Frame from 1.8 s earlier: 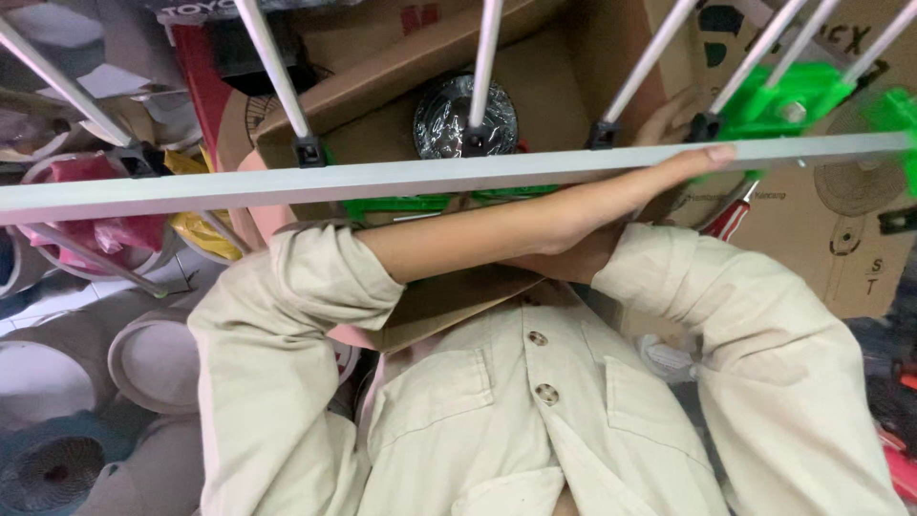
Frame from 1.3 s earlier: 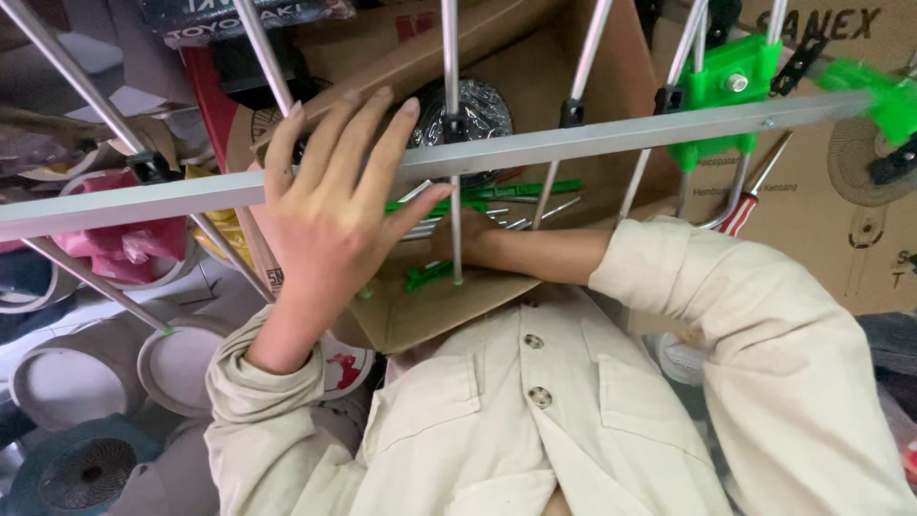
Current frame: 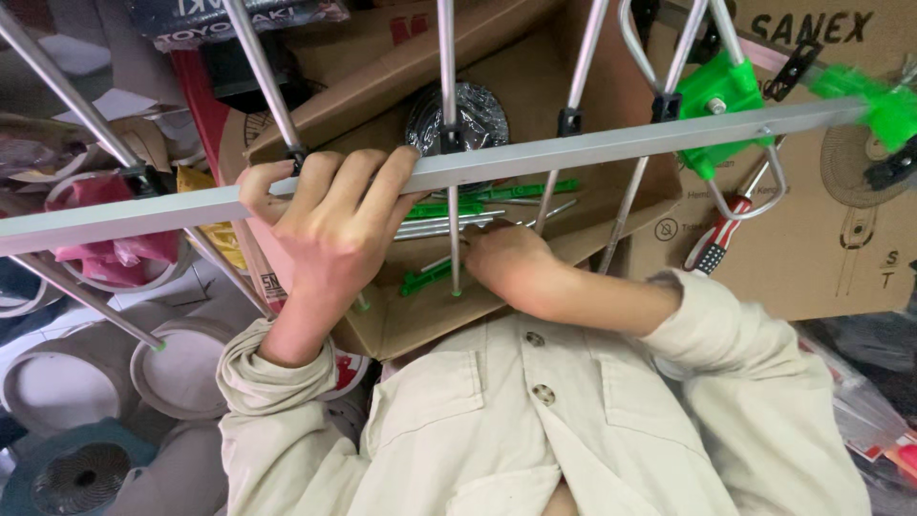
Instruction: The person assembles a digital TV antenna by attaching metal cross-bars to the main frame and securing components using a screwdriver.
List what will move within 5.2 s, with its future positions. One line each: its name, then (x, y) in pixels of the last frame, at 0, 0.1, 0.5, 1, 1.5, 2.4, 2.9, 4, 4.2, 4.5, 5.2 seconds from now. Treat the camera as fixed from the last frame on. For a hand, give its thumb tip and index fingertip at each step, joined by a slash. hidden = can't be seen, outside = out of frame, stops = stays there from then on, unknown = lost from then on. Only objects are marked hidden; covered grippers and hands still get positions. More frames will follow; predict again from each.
aluminium TV antenna with green fittings: (453, 169) (454, 169) (425, 172) (411, 169) (508, 153) (465, 139) (472, 140) (523, 149) (523, 149) (481, 149) (481, 151)
left hand: (403, 192)/(397, 159) (404, 193)/(397, 160) (383, 195)/(383, 173) (449, 217)/(414, 157) (808, 176)/(803, 8) (792, 81)/(747, 2) (737, 150)/outside (765, 220)/(801, 181) (689, 216)/(673, 184) (683, 168)/(656, 155) (706, 153)/(702, 151)
right hand: (496, 261)/(473, 246) (522, 288)/(498, 268) (797, 221)/(798, 216) (756, 160)/(735, 174) (752, 175)/(732, 190) (745, 179)/(726, 196) (739, 183)/(708, 188) (739, 158)/(711, 166) (751, 163)/(722, 168) (759, 167)/(729, 174) (776, 183)/(757, 180)

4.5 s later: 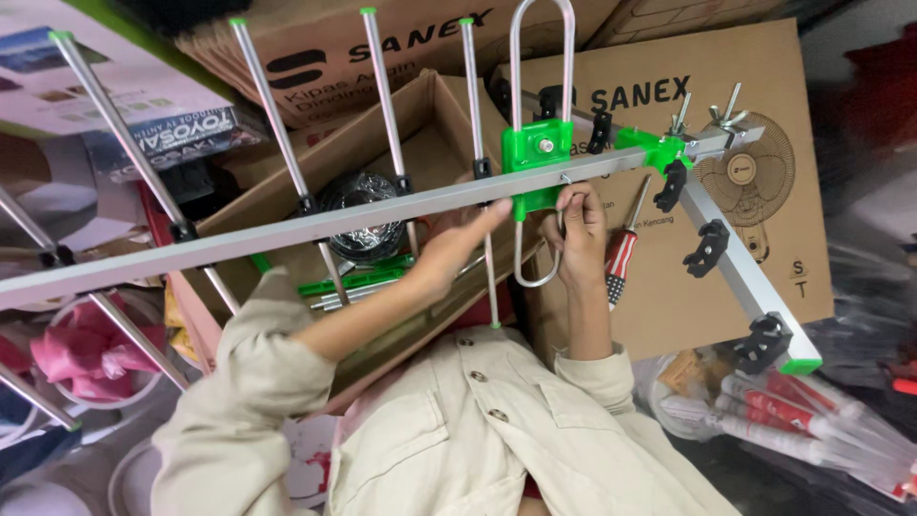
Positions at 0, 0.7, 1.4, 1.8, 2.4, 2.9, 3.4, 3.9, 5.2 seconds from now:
small silver nut: hidden (583, 206) (568, 182) stops
left hand: (504, 210)/(500, 201) (522, 195)/(540, 191) stops
right hand: (582, 197)/(564, 206) (590, 209)/(582, 208) (563, 190)/(580, 170) (558, 187)/(582, 179) (566, 188)/(579, 174) (563, 189)/(576, 177) (556, 188)/(581, 179) (547, 191)/(581, 181) (558, 201)/(586, 185)

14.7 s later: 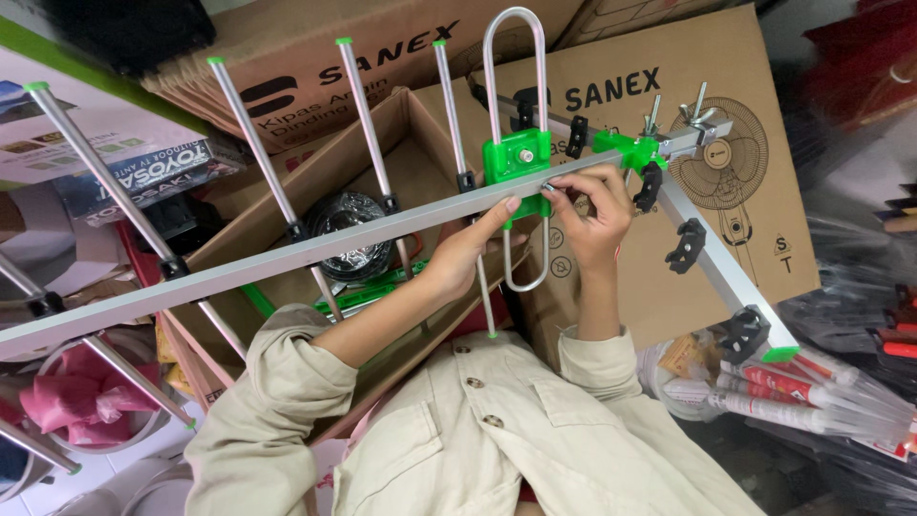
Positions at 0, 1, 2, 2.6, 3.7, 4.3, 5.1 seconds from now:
aluminium TV antenna with green fittings: (305, 254) (305, 253) (305, 254) (306, 257) (289, 256) (276, 206) (339, 230)
small silver nut: (547, 186) (548, 184) (550, 185) (552, 186) (549, 191) (580, 156) (577, 170)
left hand: (509, 206)/(527, 199) (511, 205)/(526, 198) (512, 205)/(526, 197) (514, 206)/(525, 194) (488, 194)/(497, 174) (505, 165)/(532, 154) (469, 287)/(483, 244)
right hand: (546, 190)/(560, 179) (547, 190)/(557, 178) (551, 190)/(559, 181) (553, 189)/(567, 183) (731, 189)/(656, 165) (731, 158)/(683, 134) (701, 145)/(670, 129)

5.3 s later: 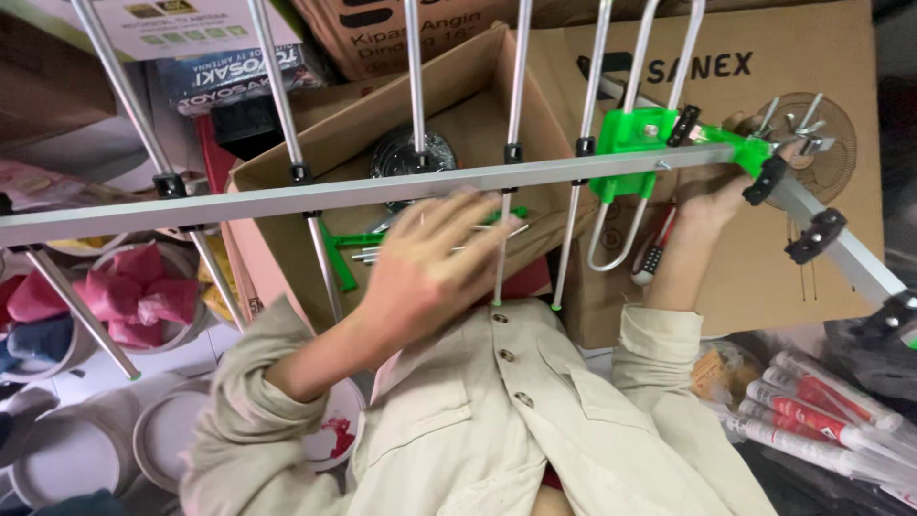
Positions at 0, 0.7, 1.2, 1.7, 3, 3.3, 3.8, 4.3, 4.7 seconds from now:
aluminium TV antenna with green fittings: (421, 186) (418, 195) (441, 191) (432, 195) (416, 217) (550, 214) (496, 181) (489, 185) (490, 173)
small silver nut: (662, 166) (650, 168) (659, 153) (647, 149) (641, 173) hidden hidden hidden hidden
short aluminium tube: hidden hidden hidden hidden (695, 243) (718, 215) (747, 194) (766, 183) (755, 170)
left hand: (490, 261)/(505, 215) (362, 273)/(377, 245) (328, 238)/(317, 221) (331, 231)/(325, 226) (329, 274)/(302, 239) (593, 285)/(647, 237) (797, 181)/(825, 158) (804, 175)/(819, 164) (804, 149)/(814, 154)
right hand: (796, 150)/(764, 125) (546, 273)/(541, 260) (451, 262)/(448, 260) (431, 261)/(429, 258) (687, 281)/(676, 269) (706, 247)/(696, 242) (727, 228)/(725, 227) (726, 209)/(763, 195) (710, 206)/(756, 194)

